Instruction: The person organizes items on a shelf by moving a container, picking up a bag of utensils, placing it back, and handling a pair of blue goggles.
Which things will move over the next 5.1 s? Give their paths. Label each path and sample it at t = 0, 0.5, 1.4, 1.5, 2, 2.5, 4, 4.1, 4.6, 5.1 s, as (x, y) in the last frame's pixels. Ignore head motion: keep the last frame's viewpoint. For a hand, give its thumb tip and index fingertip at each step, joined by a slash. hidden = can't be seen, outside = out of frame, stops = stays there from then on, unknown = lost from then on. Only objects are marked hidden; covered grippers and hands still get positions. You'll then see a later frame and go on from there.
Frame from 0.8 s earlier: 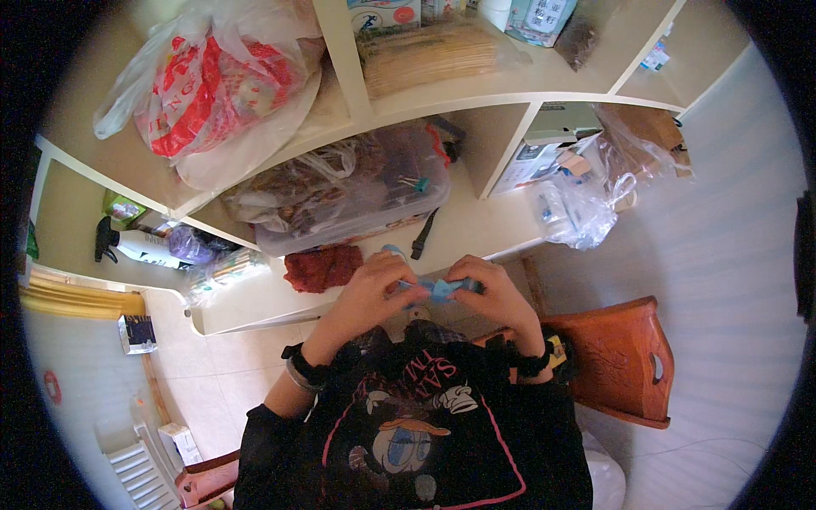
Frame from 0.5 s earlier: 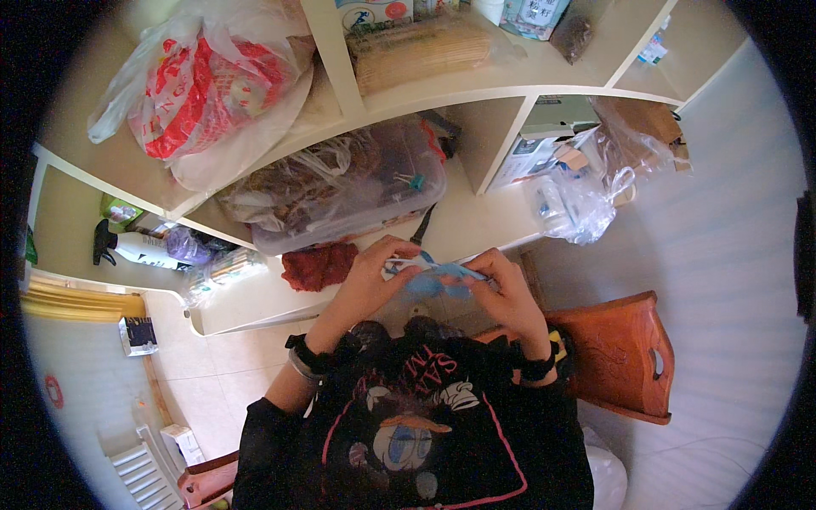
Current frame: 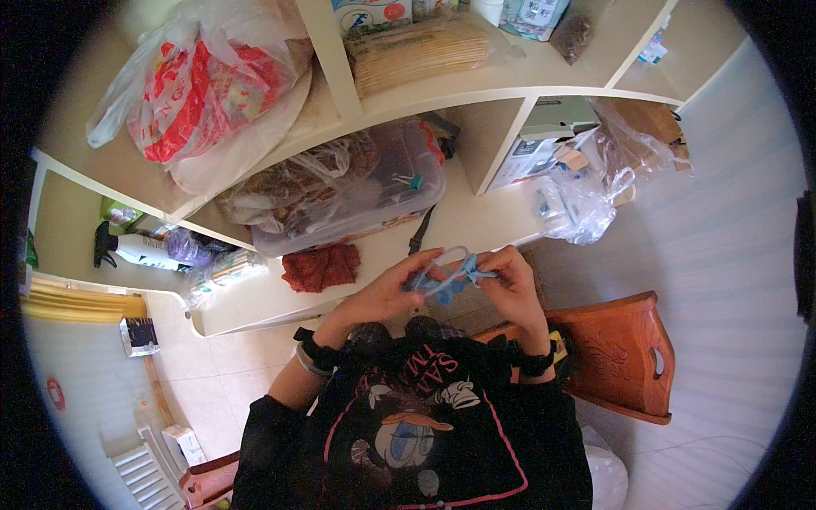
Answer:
light blue strap with plastic ring: (446, 277) (437, 272) (444, 278) (443, 276) (433, 260) (422, 245) (410, 239) (413, 237) (424, 237) (416, 253)
left hand: (423, 322)/(440, 250) (433, 307)/(421, 234) (384, 291)/(382, 284) (374, 292)/(373, 286) (355, 277)/(346, 268) (355, 284)/(349, 260) (318, 199)/(344, 205) (319, 198)/(345, 205) (336, 213)/(360, 217) (363, 222)/(389, 216)
right hand: (475, 282)/(479, 268) (468, 260)/(469, 254) (528, 241)/(516, 243) (532, 240)/(519, 244) (531, 237)/(519, 238) (501, 258)/(498, 241) (508, 290)/(497, 280) (507, 286)/(504, 277) (507, 249)/(506, 237) (474, 281)/(477, 242)

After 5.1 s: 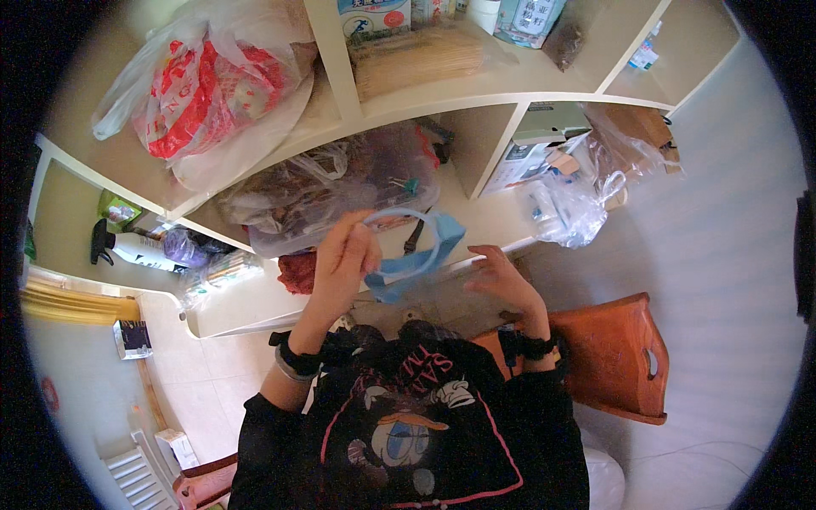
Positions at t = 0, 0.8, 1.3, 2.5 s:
light blue strap with plastic ring: (411, 252) (381, 230) (371, 239) (401, 234)
left hand: (358, 223)/(384, 217) (311, 200)/(331, 191) (305, 213)/(312, 198) (362, 225)/(361, 198)
right hand: (468, 283)/(470, 244) (397, 288)/(392, 257) (396, 297)/(400, 280) (402, 280)/(398, 240)

